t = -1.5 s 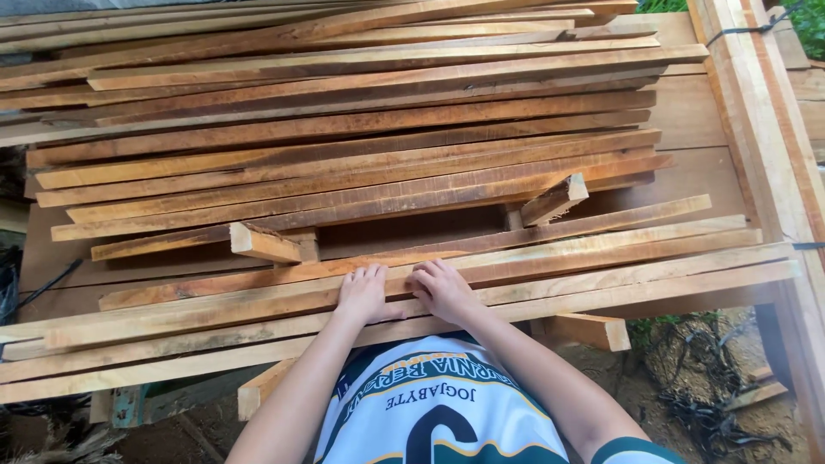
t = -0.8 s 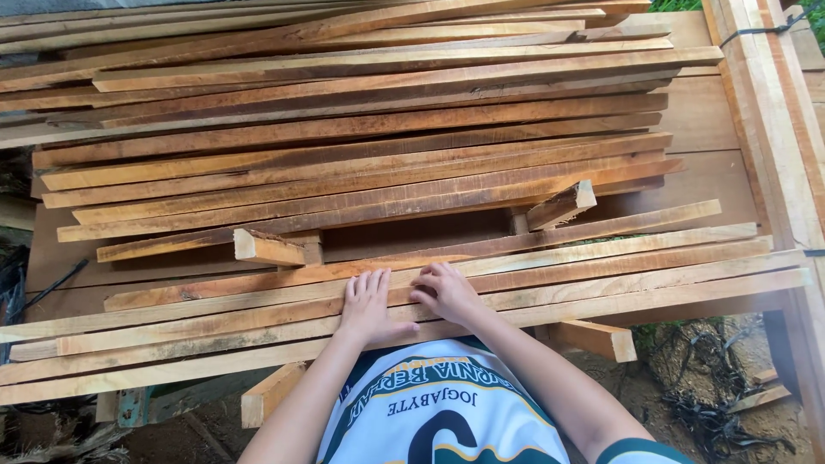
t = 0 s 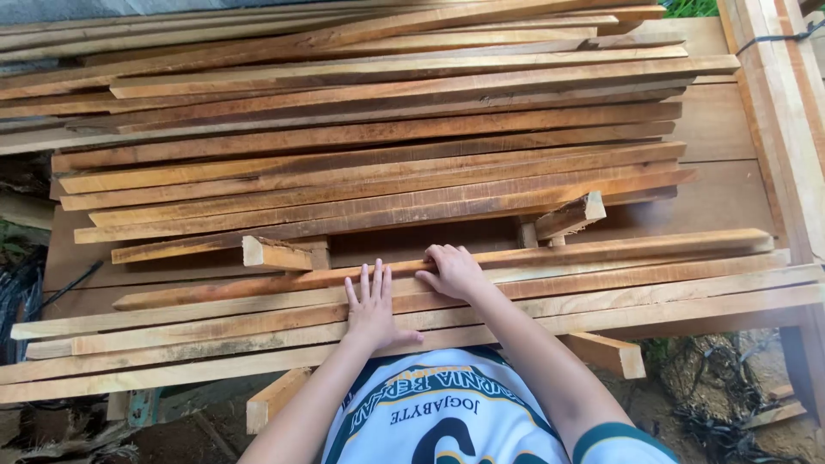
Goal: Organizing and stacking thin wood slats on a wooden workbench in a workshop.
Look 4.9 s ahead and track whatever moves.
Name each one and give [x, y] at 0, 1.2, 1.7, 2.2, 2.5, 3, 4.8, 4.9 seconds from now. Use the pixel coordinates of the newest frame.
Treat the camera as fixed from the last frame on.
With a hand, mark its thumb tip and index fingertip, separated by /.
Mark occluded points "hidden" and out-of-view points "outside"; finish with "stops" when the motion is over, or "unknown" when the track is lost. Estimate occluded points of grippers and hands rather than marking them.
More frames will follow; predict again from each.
orange-brown wood slat with dark patch: [441, 267] [426, 278] [426, 277] [427, 277] [426, 279] [433, 279] [419, 286] [419, 286]
left hand: [422, 339]/[387, 269] [401, 306]/[387, 279] [402, 306]/[386, 279] [401, 306]/[386, 279] [401, 305]/[385, 278] [418, 329]/[388, 272] unknown
right hand: [419, 276]/[429, 262] [421, 285]/[433, 270] [421, 294]/[429, 271] [415, 286]/[420, 267] [416, 284]/[420, 270] [415, 280]/[439, 279] unknown

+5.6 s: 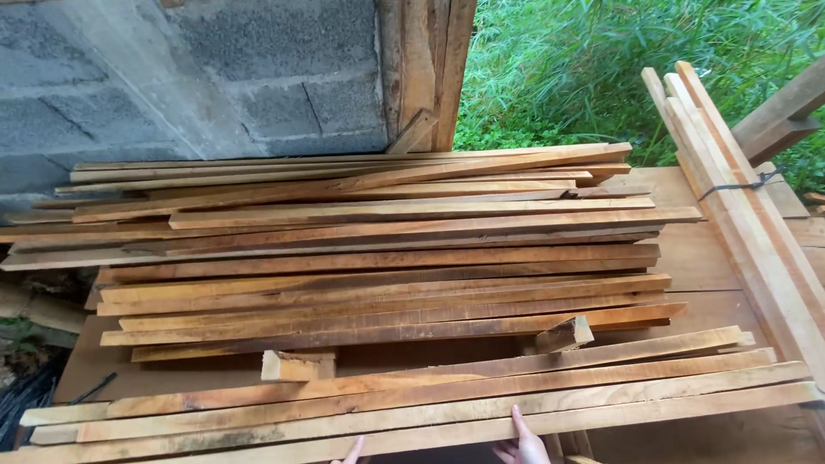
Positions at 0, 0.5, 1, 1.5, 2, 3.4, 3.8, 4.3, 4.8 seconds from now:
orange-brown wood slat with dark patch: [432, 376] [423, 391] [419, 381] [423, 374] [413, 370] [377, 371] stops
bunch of long pale wood slats: [425, 415] [417, 426] [409, 417] [417, 411] [414, 412] [423, 420] [427, 421] [457, 427] [495, 414]
right hand: [516, 409]/[512, 418] [442, 414]/[467, 376] [432, 405]/[462, 362] [432, 406]/[464, 362] [482, 384]/[496, 358] [588, 430]/[609, 372] [598, 429]/[608, 368] [636, 441]/[631, 388] [734, 390]/[751, 361]

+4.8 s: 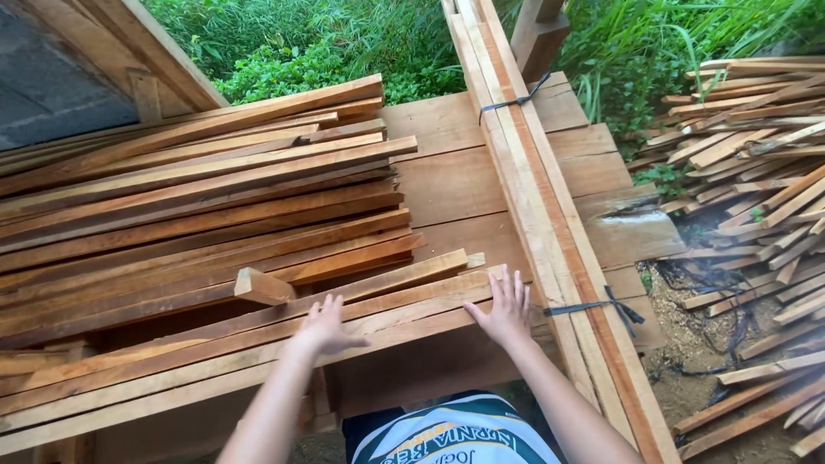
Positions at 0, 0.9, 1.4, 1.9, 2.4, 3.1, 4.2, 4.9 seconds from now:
orange-brown wood slat with dark patch: [213, 335] [229, 326] [239, 329] [234, 327] [234, 327] [234, 327] [206, 329] [215, 320]
bunch of long pale wood slats: [226, 369] [226, 369] [226, 369] [251, 363] [248, 369] [244, 367] [233, 374] [240, 371]
left hand: [368, 344]/[339, 298] [401, 322]/[367, 293] [394, 316]/[366, 296] [390, 314]/[367, 295] [391, 315]/[368, 297] [393, 316]/[371, 297] [375, 312]/[350, 295] [381, 310]/[359, 295]
right hand: [464, 305]/[490, 275] [458, 274]/[466, 255] [450, 273]/[464, 263] [497, 298]/[518, 285] [445, 318]/[463, 299] [477, 275]/[488, 266] [417, 292]/[431, 274] [436, 321]/[451, 304]

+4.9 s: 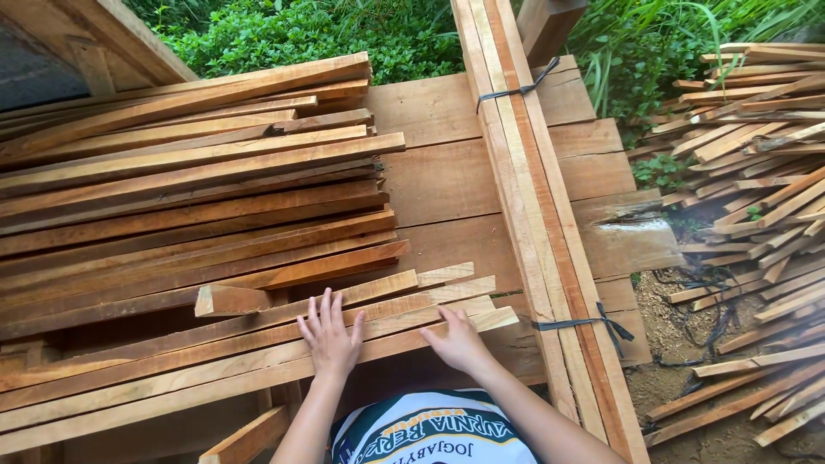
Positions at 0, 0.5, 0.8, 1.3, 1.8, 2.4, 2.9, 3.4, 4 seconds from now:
orange-brown wood slat with dark patch: [181, 336] [181, 336] [181, 336] [181, 336] [181, 336] [181, 303] [192, 284] [186, 305] [175, 335]
bunch of long pale wood slats: [213, 367] [212, 369] [217, 369] [214, 365] [205, 363] [223, 361] [224, 352] [223, 361] [217, 374]
left hand: [363, 313]/[341, 295] [373, 317]/[353, 296] [373, 318]/[350, 297] [365, 308]/[343, 293] [362, 297]/[341, 282] [383, 278]/[358, 292] [398, 274]/[371, 288] [397, 280]/[377, 275] [404, 353]/[372, 292]
right hand: [421, 332]/[438, 310] [457, 293]/[473, 276] [471, 277]/[484, 263] [444, 281]/[458, 272] [435, 259]/[439, 272] [429, 263]/[427, 282] [447, 268]/[443, 286] [499, 269]/[500, 266] [479, 313]/[491, 302]

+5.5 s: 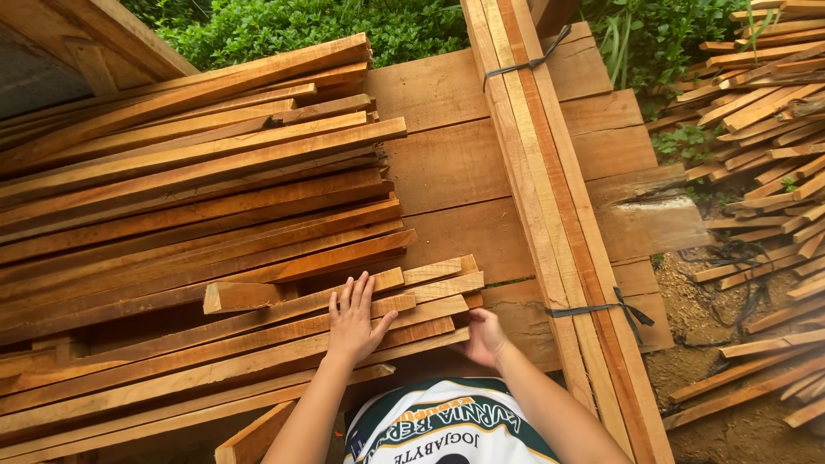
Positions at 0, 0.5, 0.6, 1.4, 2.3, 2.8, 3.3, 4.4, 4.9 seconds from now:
bunch of long pale wood slats: [213, 369] [199, 368] [201, 360] [190, 363] [208, 365] [228, 369] [231, 371] [239, 366] [239, 363]
left hand: [396, 312]/[372, 279] [395, 313]/[369, 277] [394, 313]/[370, 275] [394, 316]/[379, 277] [390, 300]/[379, 276] [397, 300]/[381, 277] [396, 302]/[378, 279] [399, 295]/[379, 275] [400, 296]/[381, 273]
right hand: [469, 310]/[450, 309] [484, 320]/[439, 317] [485, 324]/[441, 314] [399, 327]/[392, 330] [468, 305]/[482, 298] [443, 318]/[484, 286] [482, 309]/[486, 290] [470, 282]/[470, 285] [478, 291]/[483, 281]

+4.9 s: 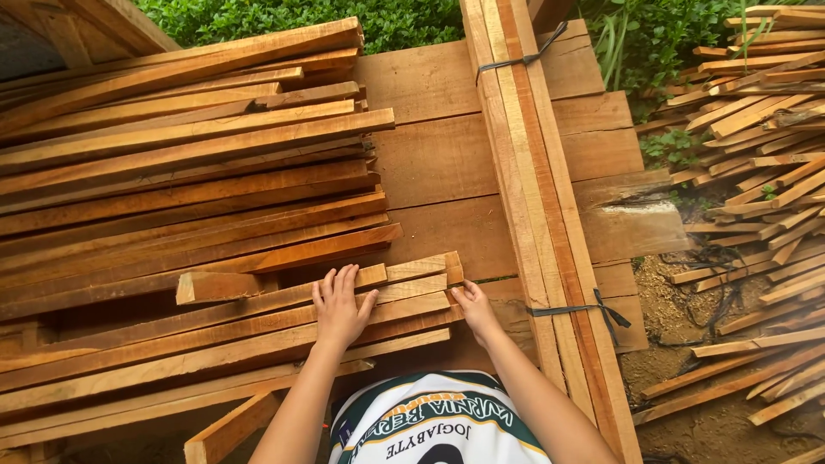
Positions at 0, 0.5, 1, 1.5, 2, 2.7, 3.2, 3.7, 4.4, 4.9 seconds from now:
left hand: [374, 292]/[357, 268] [376, 293]/[358, 268] [374, 285]/[356, 268] [374, 282]/[359, 266] [374, 283]/[358, 267] [375, 283]/[357, 267] [376, 284]/[356, 268] [377, 285]/[357, 267] [382, 290]/[365, 266] [402, 281]/[397, 269]
right hand: [455, 289]/[462, 280] [474, 265]/[467, 261] [473, 229]/[450, 235] [450, 294]/[460, 258] [473, 253]/[464, 254] [459, 250]/[458, 251] [447, 314]/[463, 277] [462, 283]/[465, 276] [457, 249]/[449, 247] [460, 232]/[433, 241]

